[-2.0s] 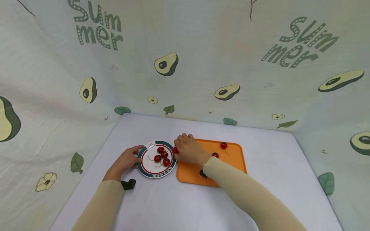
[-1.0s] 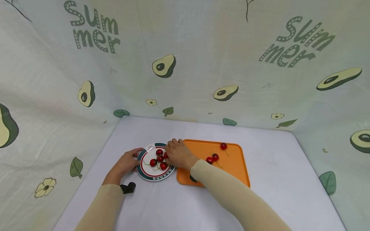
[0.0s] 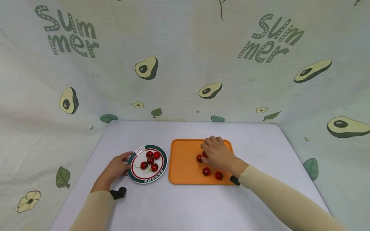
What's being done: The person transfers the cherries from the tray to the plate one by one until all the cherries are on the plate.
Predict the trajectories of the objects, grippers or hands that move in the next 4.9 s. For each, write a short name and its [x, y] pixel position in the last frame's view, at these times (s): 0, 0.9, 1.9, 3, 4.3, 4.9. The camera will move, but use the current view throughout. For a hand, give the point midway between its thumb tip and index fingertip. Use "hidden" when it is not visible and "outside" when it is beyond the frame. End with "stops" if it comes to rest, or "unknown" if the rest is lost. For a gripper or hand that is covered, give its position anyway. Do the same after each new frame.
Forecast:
red cherry: [219, 175] [219, 175] [222, 172] [228, 150] [182, 150] [161, 158]
right hand: [204, 155] [221, 176] [225, 175] [233, 151] [185, 150] [163, 160]

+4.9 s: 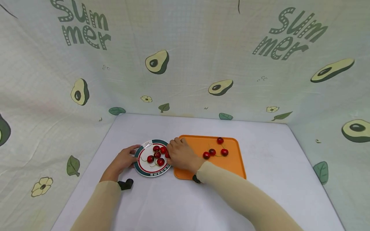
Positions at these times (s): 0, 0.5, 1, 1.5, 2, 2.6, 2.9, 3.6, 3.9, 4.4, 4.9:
right hand: [170, 155] [167, 157] [164, 158] [166, 156] [179, 150] [204, 145] [212, 146] [206, 160] [210, 162] [214, 160] [215, 161]

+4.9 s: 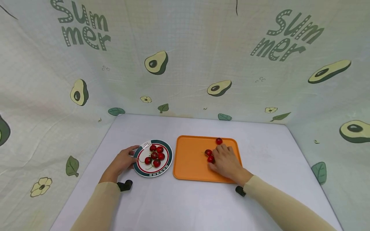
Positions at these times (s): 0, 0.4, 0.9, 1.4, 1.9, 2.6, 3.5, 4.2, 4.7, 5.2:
red cherry: [210, 159] [210, 158] [201, 154] [180, 150] [167, 152] [163, 153] stops
right hand: [213, 161] [213, 161] [203, 156] [181, 151] [169, 153] [165, 155] [207, 147] [210, 155] [212, 156] [211, 153]

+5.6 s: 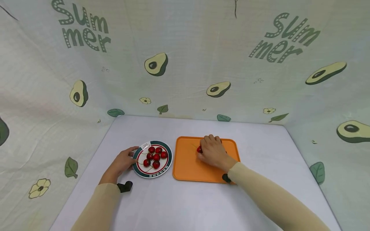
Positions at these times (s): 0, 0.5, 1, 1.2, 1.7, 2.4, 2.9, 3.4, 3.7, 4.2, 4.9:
red cherry: [199, 150] [177, 148] [166, 148] [164, 149] stops
right hand: [203, 151] [179, 149] [168, 150] [166, 151] [166, 152] [178, 150] [202, 146] [225, 150] [227, 155] stops

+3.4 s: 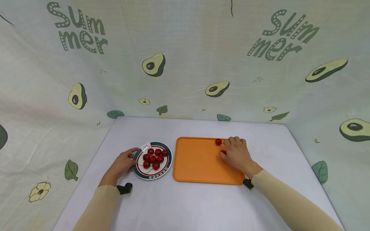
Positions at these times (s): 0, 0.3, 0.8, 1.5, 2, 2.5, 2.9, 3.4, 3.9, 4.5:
red cherry: [223, 153] [223, 154] [223, 154] [222, 154] [222, 154] [222, 154] [218, 151] [204, 150] [194, 152] [167, 157]
right hand: [225, 150] [227, 155] [227, 156] [226, 155] [227, 156] [226, 155] [222, 152] [208, 152] [196, 154] [169, 158]

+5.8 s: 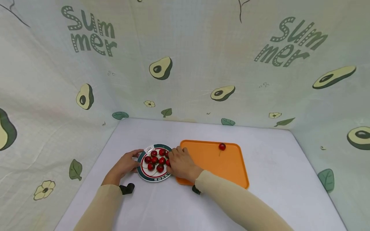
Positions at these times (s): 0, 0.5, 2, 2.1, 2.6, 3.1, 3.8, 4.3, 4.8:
red cherry: [222, 146] [222, 146] [223, 150] [223, 150] [221, 150] [211, 151] [186, 157] [170, 166] [167, 168]
right hand: [170, 164] [187, 155] [226, 152] [226, 152] [224, 151] [214, 152] [187, 160] [172, 168] [169, 170]

